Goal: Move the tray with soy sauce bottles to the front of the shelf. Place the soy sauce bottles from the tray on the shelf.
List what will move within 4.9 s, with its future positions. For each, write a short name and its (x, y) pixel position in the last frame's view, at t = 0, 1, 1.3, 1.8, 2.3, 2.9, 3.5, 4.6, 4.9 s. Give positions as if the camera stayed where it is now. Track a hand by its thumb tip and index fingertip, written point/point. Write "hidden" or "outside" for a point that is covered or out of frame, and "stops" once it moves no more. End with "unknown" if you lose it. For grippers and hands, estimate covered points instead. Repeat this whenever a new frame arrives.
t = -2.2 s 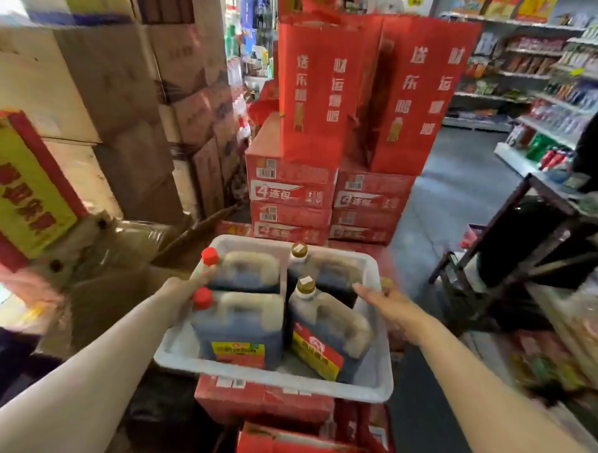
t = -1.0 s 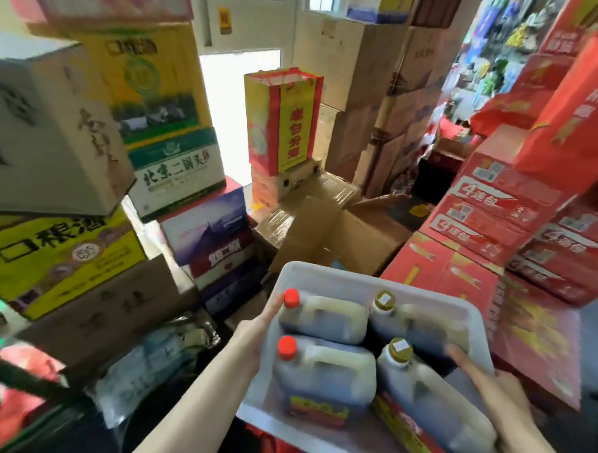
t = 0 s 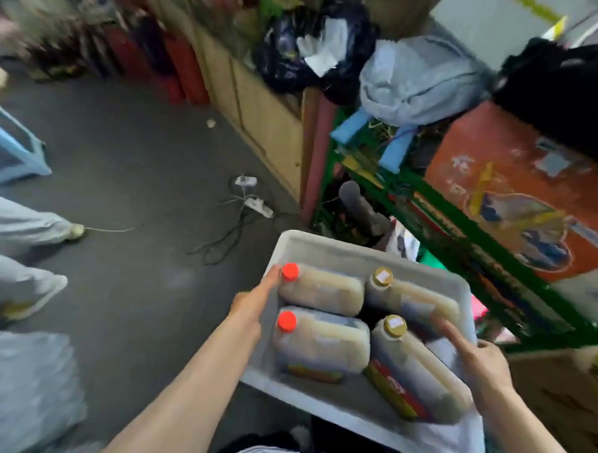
white plastic tray: (366, 336) (175, 170) (151, 122) (123, 59) (87, 16) outside outside outside outside
red-capped soy sauce jug: (321, 290) (117, 137) (97, 88) (72, 28) outside outside outside outside outside
red-capped soy sauce jug: (321, 344) (143, 173) (122, 119) (95, 54) (61, 8) outside outside outside outside
gold-capped soy sauce jug: (416, 374) (191, 136) (164, 84) (127, 26) outside outside outside outside outside
gold-capped soy sauce jug: (412, 301) (181, 124) (153, 81) (120, 25) outside outside outside outside outside
left hand: (278, 260)/(269, 288) (75, 131)/(90, 169) (58, 84)/(78, 115) (33, 17)/(52, 55) outside/(27, 9) outside outside outside outside
right hand: (438, 322)/(449, 354) (182, 103)/(211, 125) (152, 54)/(184, 81) (121, 9)/(140, 22) outside outside outside outside outside

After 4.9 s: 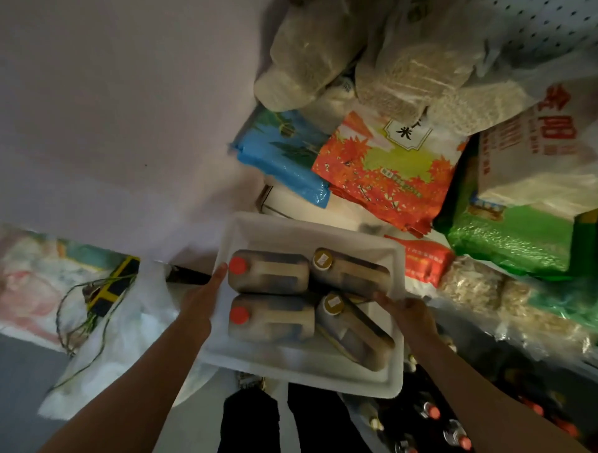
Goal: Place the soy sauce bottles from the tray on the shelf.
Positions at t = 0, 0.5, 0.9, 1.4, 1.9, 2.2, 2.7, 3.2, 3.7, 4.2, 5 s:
red-capped soy sauce jug: (269, 273) (267, 270) (263, 269) (259, 273) (260, 266) (261, 261) (260, 258) (253, 255) (252, 239) (276, 69) hidden
gold-capped soy sauce jug: (355, 332) (347, 333) (345, 331) (344, 326) stops
left hand: (222, 260)/(224, 289) (230, 257)/(230, 279) (217, 261)/(220, 269) (231, 271)/(222, 253) (241, 260)/(233, 241) (244, 253)/(235, 235) (242, 248)/(240, 232) (237, 226)/(243, 224) (230, 192)/(233, 200) unknown
right hand: (376, 290)/(388, 310) (369, 299)/(380, 309) (370, 297)/(377, 309) (273, 273)/(291, 265) (271, 265)/(298, 242) (274, 257)/(299, 236) (275, 249)/(292, 236) (274, 230)/(290, 227) (277, 184)/(295, 191) outside unknown

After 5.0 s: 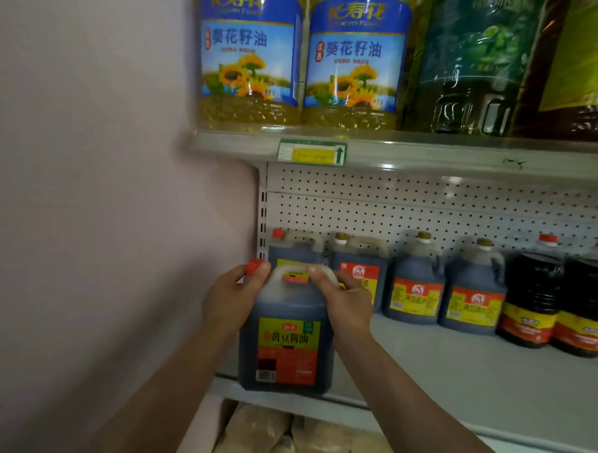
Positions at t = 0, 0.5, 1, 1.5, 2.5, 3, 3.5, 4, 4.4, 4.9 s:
red-capped soy sauce jug: (288, 332) (283, 321) (282, 312) (287, 280) (286, 281) (291, 251) stops
left hand: (266, 260)/(269, 270) (278, 322)/(267, 276) (273, 316)/(264, 269) (278, 278)/(272, 245) (277, 291)/(253, 261) outside outside outside outside outside
right hand: (310, 269)/(318, 277) (309, 274)/(313, 276) (297, 344)/(311, 315) (293, 300)/(310, 284) (297, 312)/(316, 302) outside outside outside outside outside

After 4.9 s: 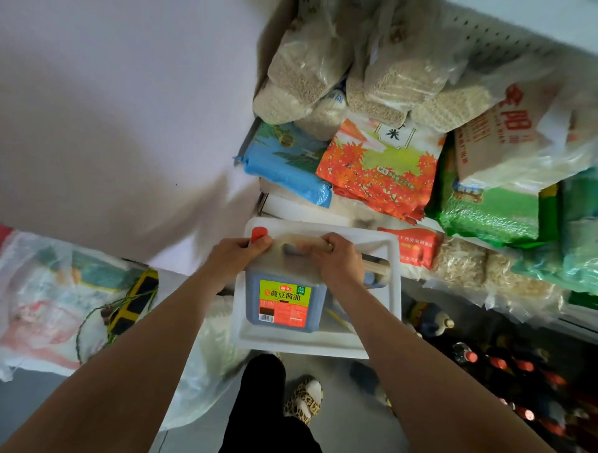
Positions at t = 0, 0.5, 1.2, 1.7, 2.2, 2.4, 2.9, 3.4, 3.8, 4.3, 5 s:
red-capped soy sauce jug: (287, 285) (313, 182) outside outside outside outside stops
gold-capped soy sauce jug: (367, 316) (367, 316) (367, 316) (367, 316) (367, 316) (367, 316) (367, 316) (366, 314) (362, 312) (373, 314) outside
left hand: (271, 234)/(267, 247) (280, 38)/(265, 118) unknown
right hand: (313, 245)/(318, 242) (350, 57)/(385, 97) unknown

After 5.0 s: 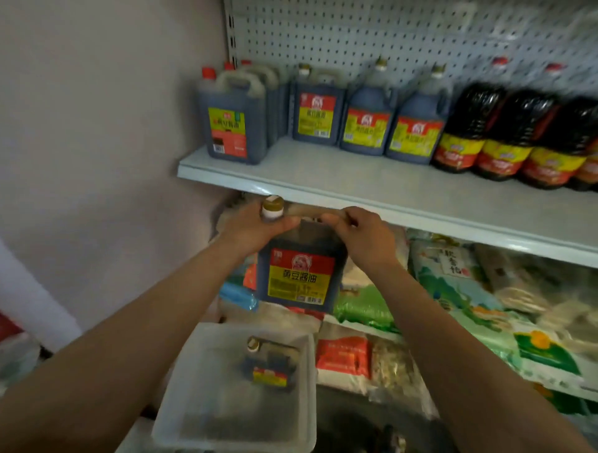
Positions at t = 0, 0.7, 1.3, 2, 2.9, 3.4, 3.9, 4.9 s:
gold-capped soy sauce jug: (301, 262) (306, 121) (305, 110) (293, 56) stops
gold-capped soy sauce jug: (271, 362) (271, 362) (271, 362) (271, 362) (273, 356) (275, 352) (275, 337) (304, 136)
left hand: (300, 220)/(286, 208) (308, 126)/(293, 96) (308, 114)/(293, 91) (267, 200)/(249, 188) (265, 343)/(259, 334) (265, 327)/(264, 331) (264, 288)/(259, 301) (293, 82)/(289, 103)
right hand: (324, 213)/(340, 233) (331, 93)/(338, 109) (325, 122)/(337, 92) (315, 196)/(334, 183) (281, 356)/(285, 348) (288, 329)/(291, 331) (294, 290)/(299, 301) (330, 85)/(336, 99)

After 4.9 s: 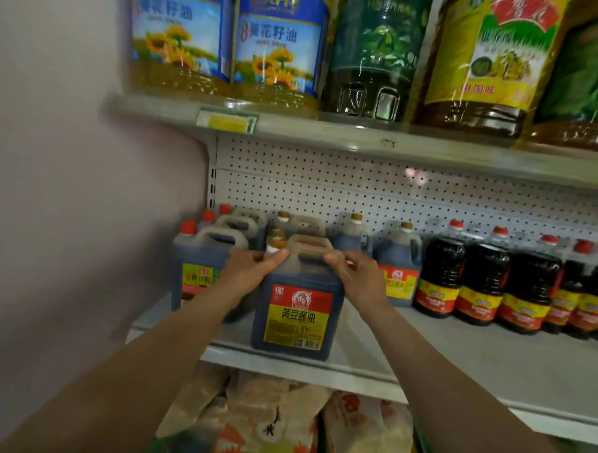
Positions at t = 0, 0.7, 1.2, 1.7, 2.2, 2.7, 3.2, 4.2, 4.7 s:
red-capped soy sauce jug: (206, 266) (206, 266) (206, 266) (206, 266) (206, 266) (206, 266) (206, 266) (206, 266) (214, 278)
gold-capped soy sauce jug: (299, 304) (297, 297) (294, 296) (287, 292) (285, 292) (287, 290) (289, 278) (287, 268) (287, 268)
left hand: (289, 250)/(281, 266) (280, 260)/(270, 259) (277, 261)/(276, 264) (271, 253)/(265, 253) (284, 290)/(283, 232) (276, 289)/(283, 234) (280, 276)/(286, 228) (246, 220)/(224, 174) (192, 225)/(186, 220)
right hand: (328, 253)/(330, 261) (307, 323)/(333, 271) (296, 320)/(314, 292) (290, 313)/(310, 286) (292, 296)/(312, 236) (293, 289)/(311, 245) (297, 275)/(313, 236) (279, 254)/(307, 218) (216, 222)/(241, 204)

